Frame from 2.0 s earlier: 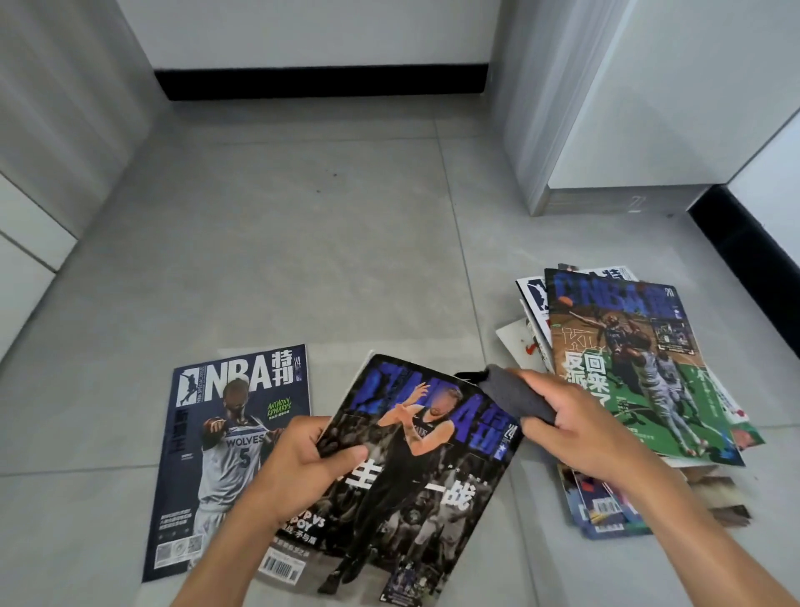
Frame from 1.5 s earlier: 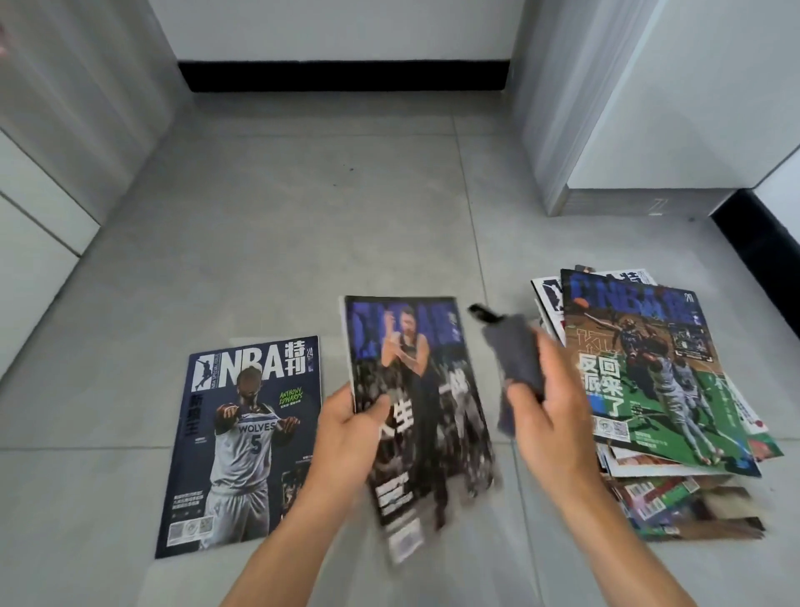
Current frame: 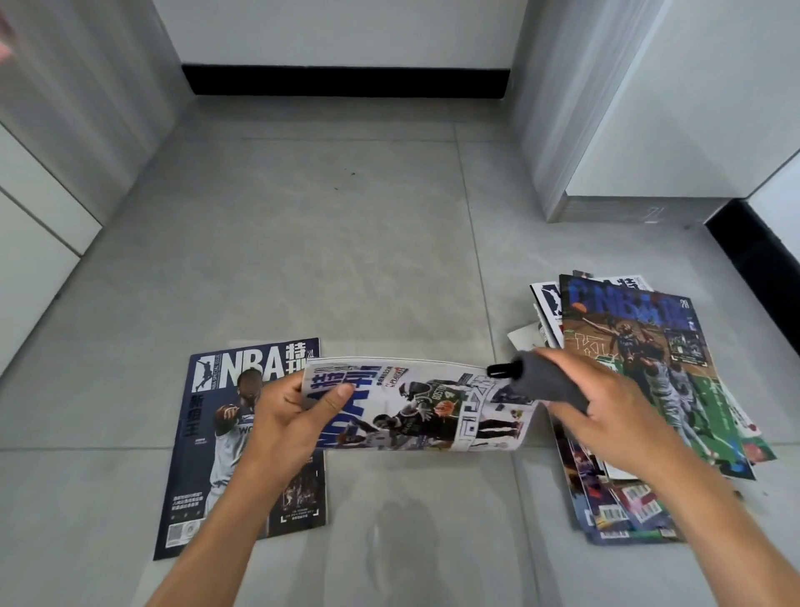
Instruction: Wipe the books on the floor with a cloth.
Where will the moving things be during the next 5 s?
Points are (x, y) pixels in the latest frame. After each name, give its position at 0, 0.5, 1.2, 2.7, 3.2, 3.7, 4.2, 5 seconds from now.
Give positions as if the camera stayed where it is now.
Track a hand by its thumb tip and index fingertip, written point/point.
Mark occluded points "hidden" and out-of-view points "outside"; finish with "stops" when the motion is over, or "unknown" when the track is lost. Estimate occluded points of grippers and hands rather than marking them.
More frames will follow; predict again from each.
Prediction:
dark gray cloth: (545, 380) (495, 361) (559, 370) (545, 406) (641, 380) outside (660, 379) (517, 423)
NBA magazine with white and black covers: (419, 407) (417, 409) (430, 424) (423, 395) (484, 373) (656, 352) (628, 373) (628, 373)
navy Wolves NBA magazine with white reverse cover: (238, 441) (238, 441) (238, 441) (238, 441) (238, 441) (238, 441) (238, 441) (326, 401)
left hand: (354, 390)/(353, 400) (348, 388)/(352, 385) (351, 434)/(352, 424) (368, 395)/(386, 389) (437, 418)/(425, 391) (475, 443)/(475, 428) (354, 422)/(348, 412) (279, 431)/(281, 417)
right hand: (543, 406)/(526, 347) (489, 387)/(478, 331) (519, 385)/(525, 345) (503, 401)/(514, 382) (596, 358)/(581, 349) (727, 373)/(701, 361) (619, 414)/(645, 381) (499, 415)/(523, 391)

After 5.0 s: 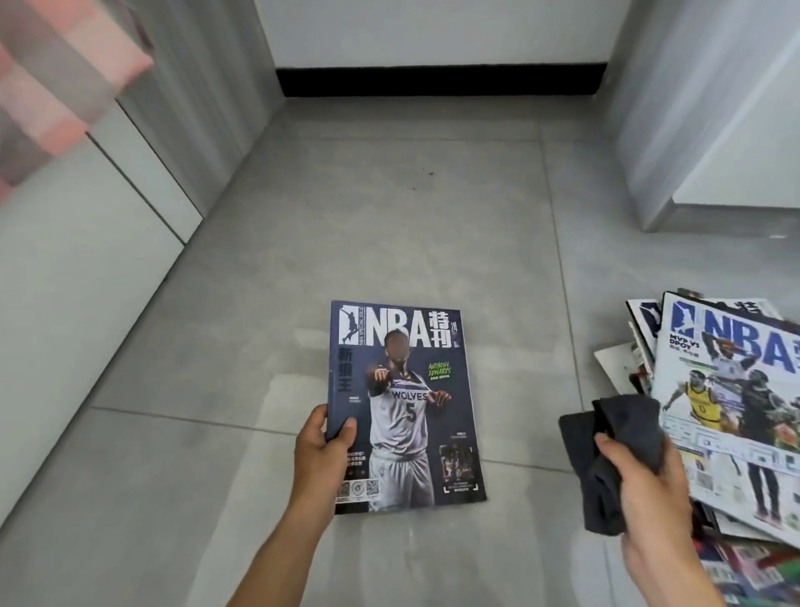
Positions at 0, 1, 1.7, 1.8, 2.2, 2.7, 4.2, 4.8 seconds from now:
dark gray cloth: (612, 453) (550, 416) (434, 394) (472, 380) (434, 413) (464, 472) (537, 499) (487, 400)
navy Wolves NBA magazine with white reverse cover: (402, 403) (501, 461) (506, 462) (504, 460) (508, 459) (508, 458) (522, 459) (536, 481)
left hand: (356, 426)/(358, 413) (431, 479)/(426, 482) (430, 478)/(425, 477) (430, 477)/(424, 476) (430, 474)/(426, 472) (415, 483)/(426, 471) (477, 543)/(461, 438) (479, 445)/(488, 438)
right hand: (592, 443)/(620, 418) (523, 435)/(541, 407) (440, 415)/(431, 386) (487, 402)/(482, 370) (448, 435)/(437, 400) (463, 515)/(452, 469) (513, 570)/(531, 498) (527, 409)/(494, 374)

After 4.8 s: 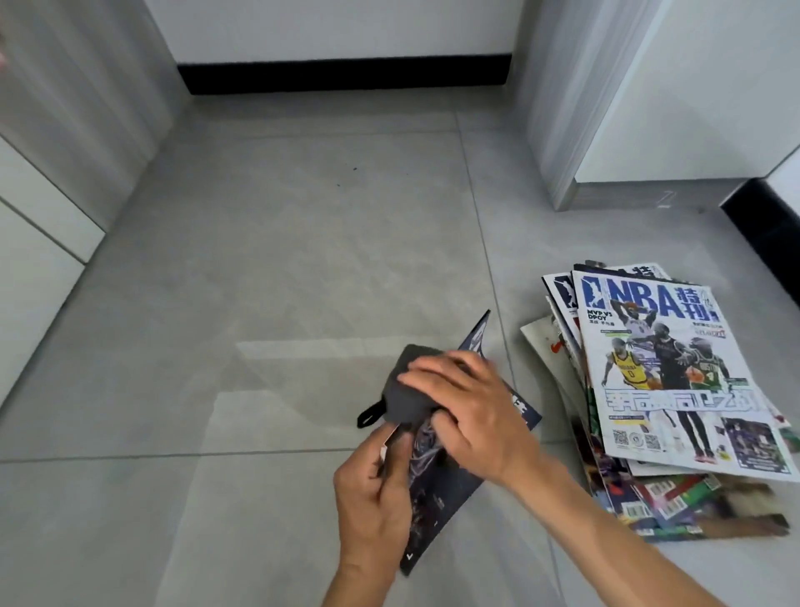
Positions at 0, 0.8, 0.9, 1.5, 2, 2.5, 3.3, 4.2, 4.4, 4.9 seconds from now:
dark gray cloth: (412, 386) (533, 327) (507, 352) (487, 383) (534, 395) (429, 437) (453, 357) (485, 433) (389, 510) (488, 473)
navy Wolves NBA magazine with white reverse cover: (450, 457) (448, 416) (446, 377) (434, 420) (450, 440) (447, 441) (437, 444) (440, 442) (446, 438) (439, 442)
left hand: (404, 431)/(412, 423) (388, 403)/(397, 384) (406, 397)/(415, 371) (387, 411)/(436, 427) (398, 443)/(402, 435) (381, 452)/(379, 456) (379, 448)/(373, 452) (381, 456)/(374, 458) stops
right hand: (450, 389)/(417, 360) (531, 352)/(526, 315) (508, 352)/(505, 322) (462, 430)/(452, 379) (508, 428)/(534, 368) (426, 482)/(436, 436) (451, 372)/(457, 343) (488, 462)/(481, 425) (407, 547)/(388, 514) (485, 502)/(491, 462)

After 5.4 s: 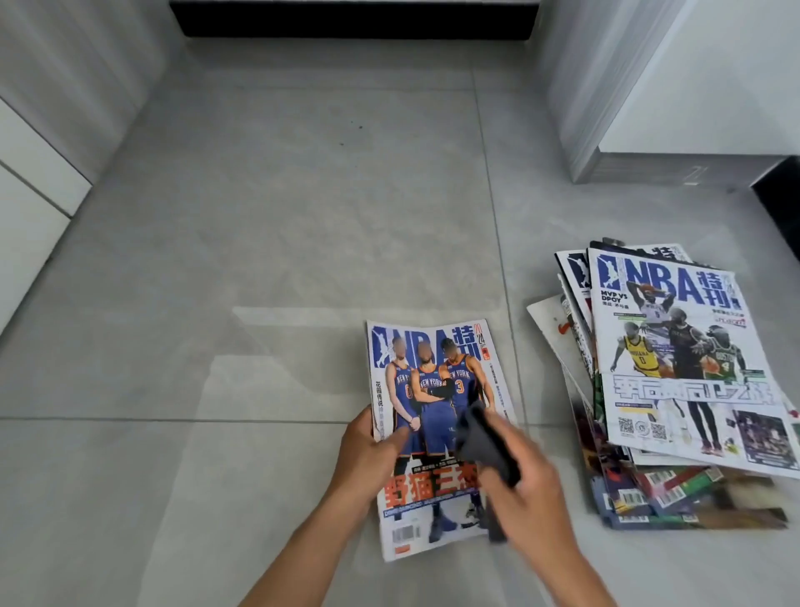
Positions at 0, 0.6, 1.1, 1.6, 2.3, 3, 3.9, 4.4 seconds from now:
dark gray cloth: (488, 453) (556, 363) (519, 355) (452, 421) (609, 444) (545, 379) (575, 365) (536, 474)
navy Wolves NBA magazine with white reverse cover: (438, 432) (441, 451) (442, 467) (371, 342) (457, 426) (435, 408) (440, 420) (388, 344)
left hand: (405, 428)/(408, 411) (392, 428)/(405, 430) (401, 433)/(414, 445) (406, 387)/(404, 347) (404, 410)/(389, 367) (363, 376)/(364, 363) (421, 405)/(410, 410) (340, 329)/(326, 338)
right hand: (489, 453)/(485, 395) (532, 368)/(504, 316) (508, 367)/(483, 304) (454, 455)/(449, 370) (613, 463)/(563, 400) (552, 402)/(534, 331) (529, 380)/(538, 308) (495, 474)/(504, 434)

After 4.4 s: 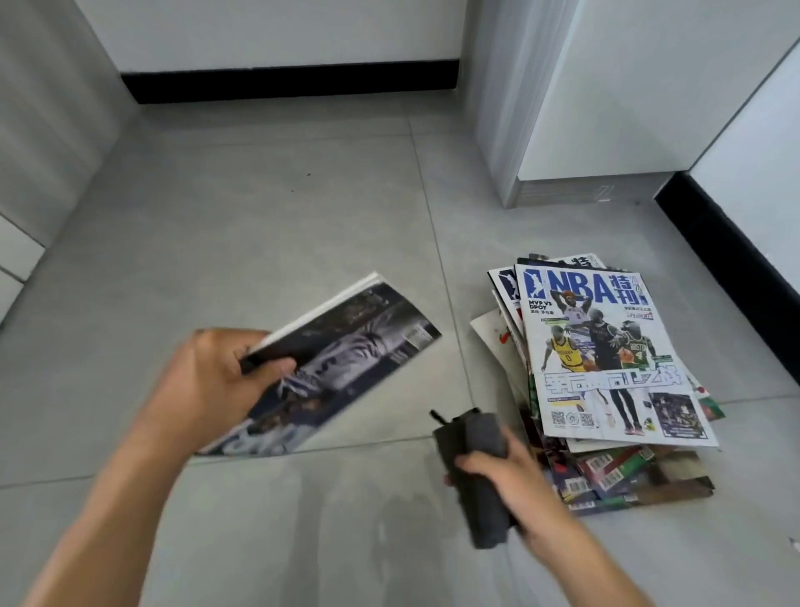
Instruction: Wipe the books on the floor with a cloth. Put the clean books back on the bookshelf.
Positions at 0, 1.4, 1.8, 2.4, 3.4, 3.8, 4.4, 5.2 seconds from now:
dark gray cloth: (478, 473) (365, 488) (365, 488) (365, 488) (382, 414) (367, 415) (353, 450) hidden
NBA magazine with white and black covers: (609, 354) (609, 354) (575, 318) (522, 371) hidden hidden hidden hidden
navy Wolves NBA magazine with white reverse cover: (328, 369) (630, 357) (617, 356) (559, 392) (352, 409) (352, 428) (335, 462) hidden
stack of magazines with green-covered top issue: (509, 300) (509, 300) (511, 300) (468, 316) (271, 355) (268, 371) (257, 382) outside
left hand: (282, 361)/(267, 369) (576, 372)/(533, 370) (576, 384)/(540, 366) (515, 410)/(501, 392) (325, 439)/(321, 415) (322, 441)/(309, 431) (300, 492)/(289, 460) unknown
right hand: (439, 478)/(449, 441) (715, 392)/(758, 377) (628, 369)/(653, 364) (585, 433)/(591, 415) (385, 425)/(399, 414) (429, 418)/(446, 421) (379, 475)/(392, 444) unknown

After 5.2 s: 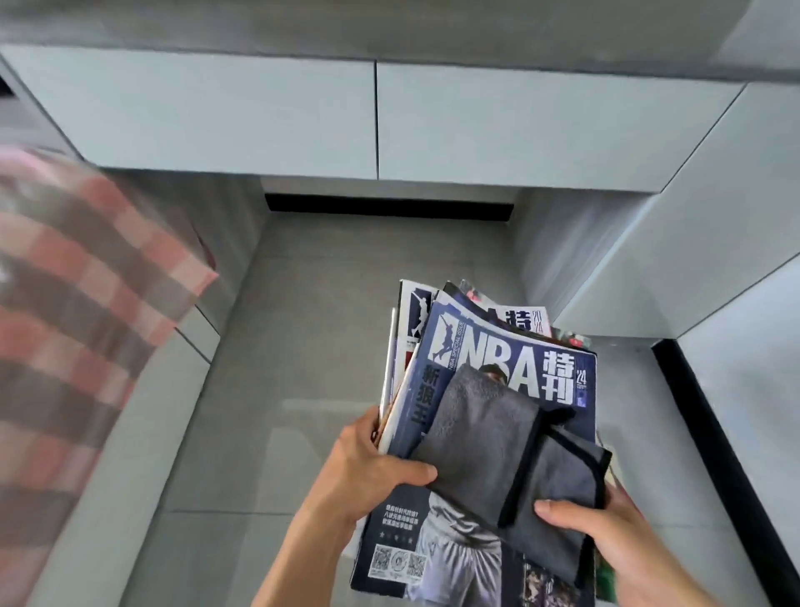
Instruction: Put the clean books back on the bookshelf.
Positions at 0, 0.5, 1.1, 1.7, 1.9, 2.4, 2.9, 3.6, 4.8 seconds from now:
dark gray cloth: (515, 469) hidden hidden outside outside outside outside outside hidden
navy Wolves NBA magazine with white reverse cover: (488, 469) hidden hidden outside outside outside outside outside hidden
stack of magazines with green-covered top issue: (410, 332) hidden hidden outside outside outside outside outside hidden

